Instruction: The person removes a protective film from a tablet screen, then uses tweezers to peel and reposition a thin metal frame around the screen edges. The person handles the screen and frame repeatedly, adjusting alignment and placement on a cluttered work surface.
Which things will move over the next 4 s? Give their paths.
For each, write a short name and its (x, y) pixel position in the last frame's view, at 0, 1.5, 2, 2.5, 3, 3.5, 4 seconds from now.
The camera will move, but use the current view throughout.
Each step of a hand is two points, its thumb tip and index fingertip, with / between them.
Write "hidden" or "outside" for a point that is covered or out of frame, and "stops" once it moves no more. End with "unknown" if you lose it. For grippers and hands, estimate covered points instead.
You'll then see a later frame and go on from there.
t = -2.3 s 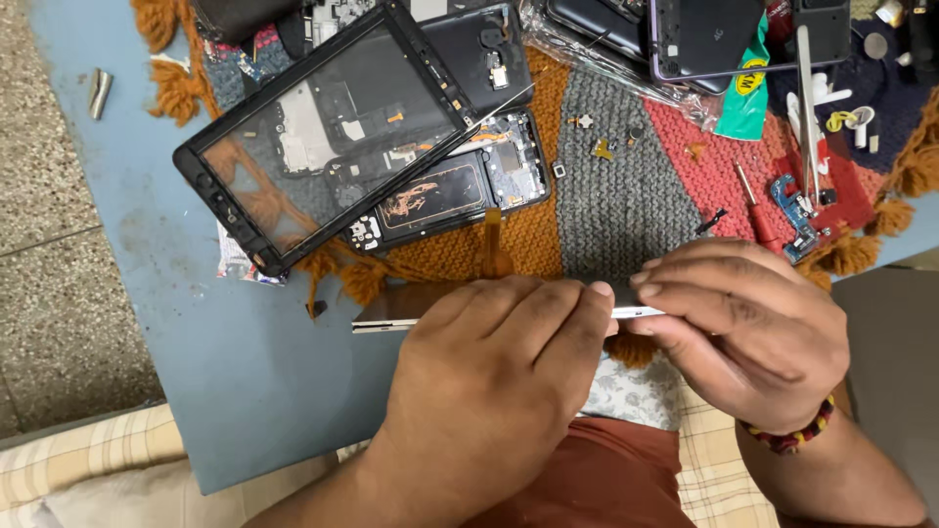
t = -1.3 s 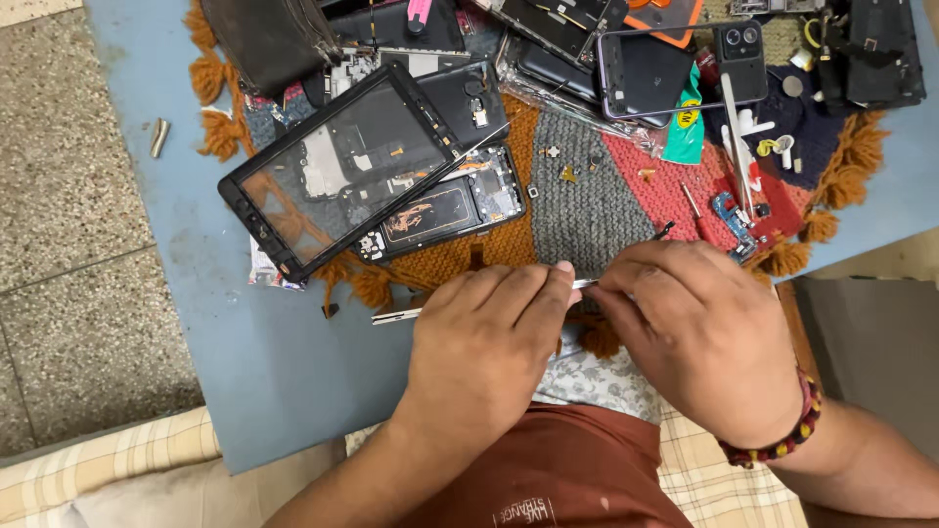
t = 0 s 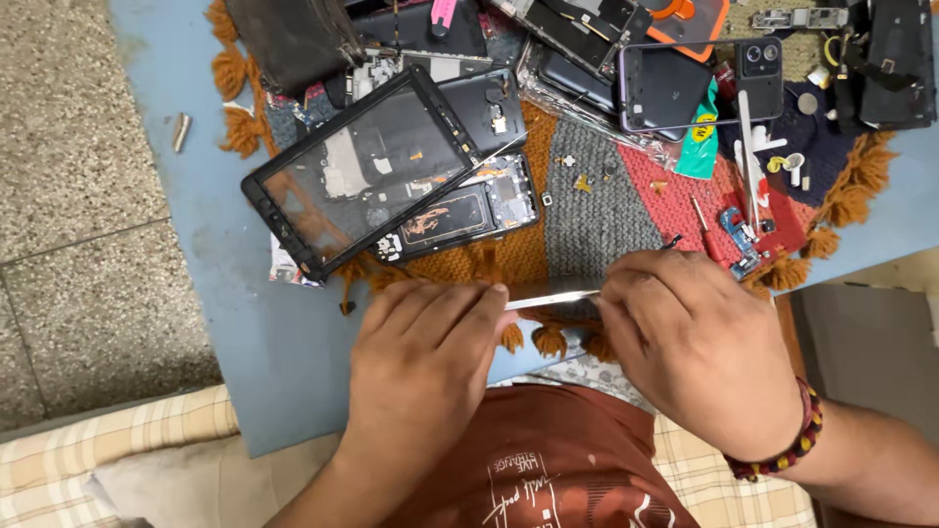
tablet LCD screen: (546, 293) (550, 295) (528, 295) stops
thin rectangular metal frame: (546, 301) (553, 302) (528, 300) (529, 297) (528, 298) stops
left hand: (508, 321)/(499, 291) (533, 320)/(527, 299) (556, 331)/(567, 281) (581, 315)/(582, 271) stops
right hand: (607, 303)/(617, 293) (597, 312)/(600, 283) (599, 308)/(609, 279) (604, 295)/(663, 292) (605, 298)/(667, 299) (607, 296)/(670, 288) (612, 297)/(674, 281)

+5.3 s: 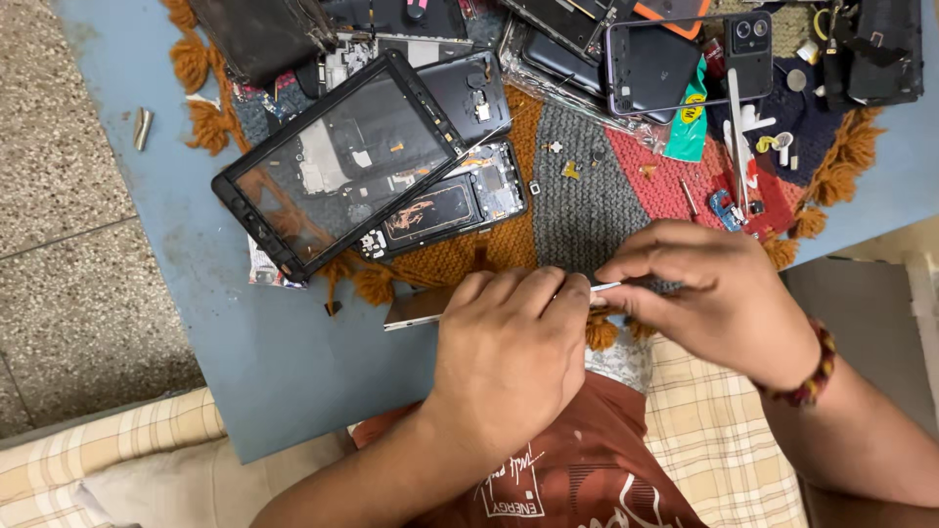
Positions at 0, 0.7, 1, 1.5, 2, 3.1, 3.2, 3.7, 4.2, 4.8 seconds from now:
tablet LCD screen: (516, 296) (515, 296) (519, 299) (537, 313) (577, 309) (586, 293) (586, 290) (589, 287) stops
thin rectangular metal frame: (516, 304) (518, 312) (519, 318) (542, 362) (584, 360) (608, 332) (607, 328) (604, 328) (611, 321) (610, 319)
left hand: (578, 324)/(579, 283) (446, 345)/(439, 315) (466, 356)/(461, 323) (496, 383)/(496, 346) (582, 388)/(573, 348) (594, 341)/(594, 326) (587, 336)/(591, 324) (585, 353)/(594, 332) (602, 333)/(594, 326) (596, 334)/(594, 327)
right hand: (607, 301)/(606, 273) (620, 296)/(614, 282) (617, 301)/(603, 282) (605, 282)/(594, 262) (631, 354)/(647, 324) (619, 339)/(638, 326) (620, 334)/(640, 325) (628, 343)/(635, 331) (617, 318)/(631, 313) (618, 325)/(633, 317)

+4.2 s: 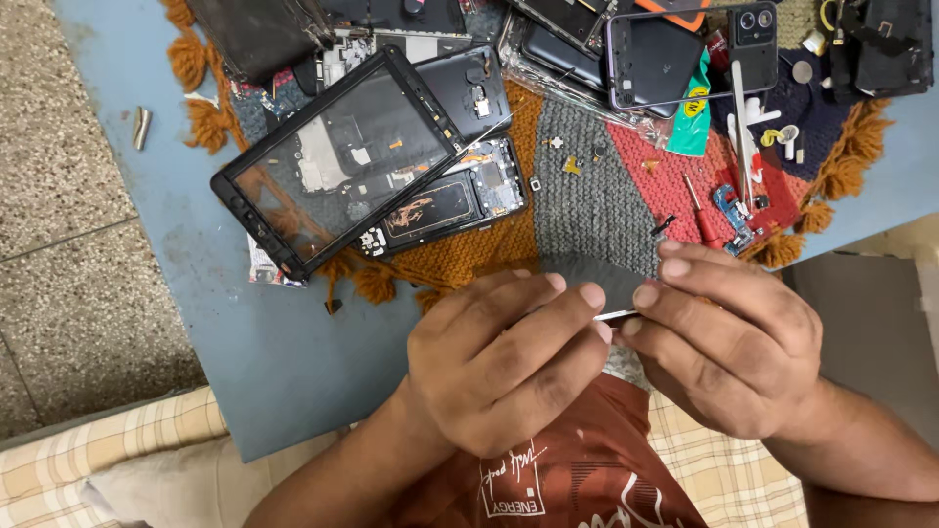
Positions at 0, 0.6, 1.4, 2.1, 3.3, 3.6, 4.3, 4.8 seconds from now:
tablet LCD screen: (590, 283) (593, 285) (599, 286) (593, 279) (496, 255) (496, 261) (500, 267) (499, 258)
thin rectangular metal frame: (612, 320) (610, 318) (622, 311) (609, 308) (496, 255) (497, 261) (481, 272) (515, 283)
left hand: (602, 333)/(594, 326) (596, 333)/(593, 327) (603, 334)/(602, 314) (566, 318)/(581, 303) (447, 196)/(437, 172) (449, 208)/(434, 178) (458, 210)/(443, 186) (531, 430)/(549, 386)
right hand: (618, 316)/(632, 312) (619, 323)/(634, 316) (651, 308)/(680, 312) (649, 311)/(685, 295) (555, 261)/(559, 237) (554, 272)/(559, 246) (554, 294)/(549, 270) (605, 289)/(622, 254)

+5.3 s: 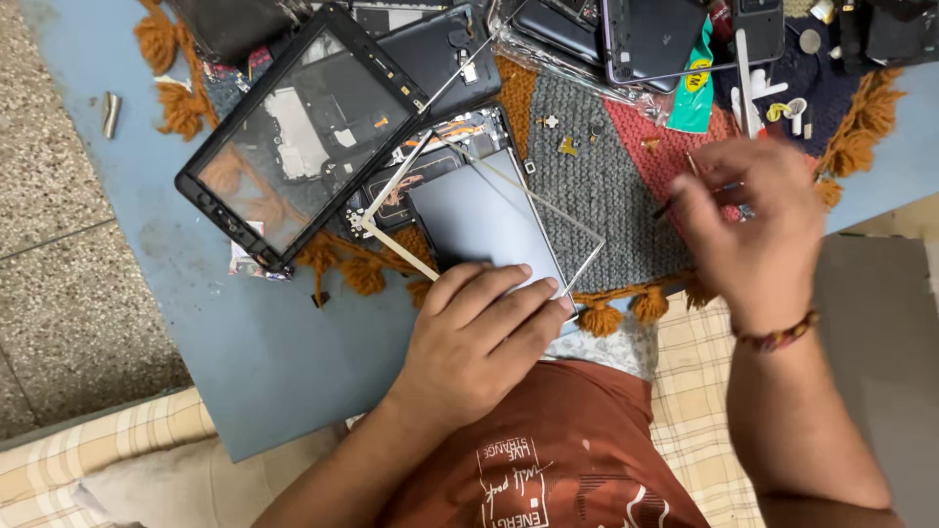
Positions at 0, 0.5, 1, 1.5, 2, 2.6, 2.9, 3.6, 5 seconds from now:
thin rectangular metal frame: (481, 227) (475, 241) (505, 210) (504, 202) (498, 199) (502, 195) (505, 192) (537, 187) (498, 178)
metal tweezers: (747, 95) (760, 71) (690, 145) (690, 145) (690, 145) (690, 145) (690, 145) (690, 145) hidden
left hand: (546, 333)/(555, 307) (554, 339)/(544, 290) (538, 319)/(527, 311) (531, 309)/(523, 303) (532, 299)/(532, 293) (539, 299)/(536, 293) (536, 293)/(533, 292) (554, 318)/(554, 303) (509, 297)/(508, 280)
right hand: (682, 179)/(704, 162) (757, 148)/(767, 123) (618, 258)/(619, 251) (555, 302)/(554, 285) (551, 295)/(549, 284) (553, 295)/(555, 282) (550, 293)/(551, 280) (597, 312)/(600, 298) (744, 168)/(751, 154)

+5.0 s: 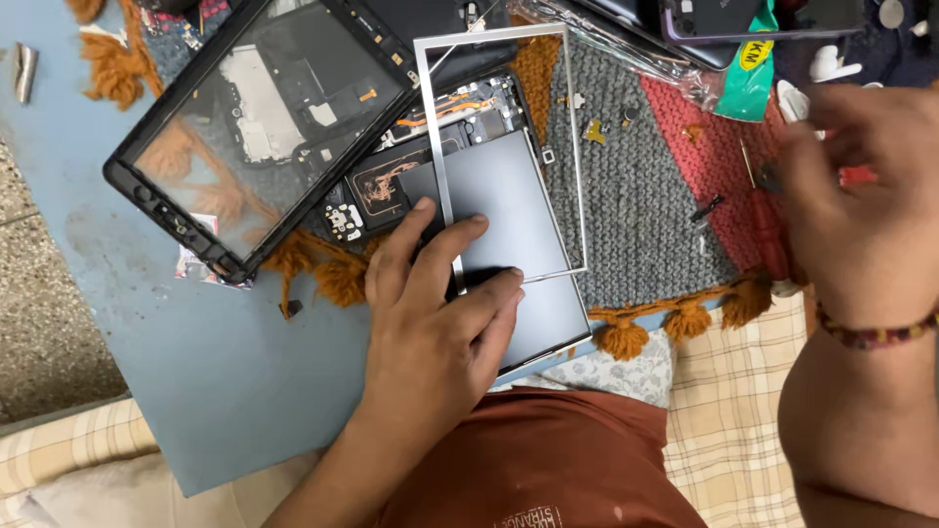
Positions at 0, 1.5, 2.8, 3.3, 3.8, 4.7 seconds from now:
thin rectangular metal frame: (502, 158) (535, 157) hidden hidden hidden (519, 136)
metal tweezers: hidden (679, 275) hidden hidden hidden (693, 306)
left hand: (511, 303)/(510, 283) (527, 297)/(541, 279) (515, 405)/(500, 349) (522, 408)/(495, 343) (520, 397)/(490, 329) (500, 288)/(436, 199)
right hand: (803, 152)/(815, 134) (582, 291)/(609, 264) (675, 370)/(688, 358) (651, 345)/(672, 333) (646, 342)/(674, 330) (646, 263)/(649, 251)

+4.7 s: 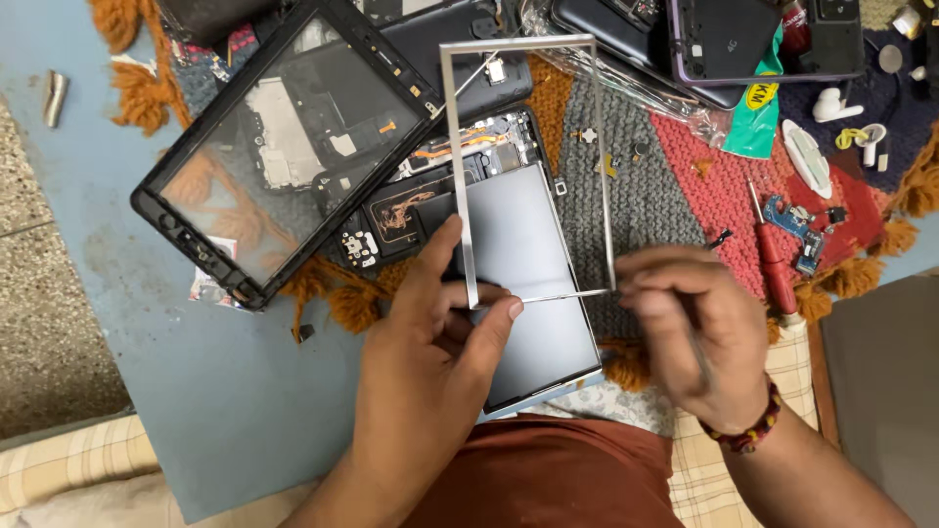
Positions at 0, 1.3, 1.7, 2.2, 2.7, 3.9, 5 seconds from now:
thin rectangular metal frame: (528, 170) (548, 195) (552, 190) (550, 187) (582, 190) (597, 204) (631, 236)
metal tweezers: (695, 340) (644, 340) (638, 331) (637, 337) (696, 327) (728, 311) (779, 362)
left hand: (507, 315)/(447, 228) (548, 331)/(540, 308) (563, 314)/(558, 309) (565, 311)/(560, 307) (607, 326)/(613, 294) (632, 349)/(628, 319) (505, 335)/(441, 255)
right hand: (649, 294)/(652, 282) (586, 319)/(589, 302) (585, 313)/(587, 296) (582, 310)/(584, 296) (629, 297)/(640, 281) (671, 311)/(665, 290) (700, 337)/(723, 328)

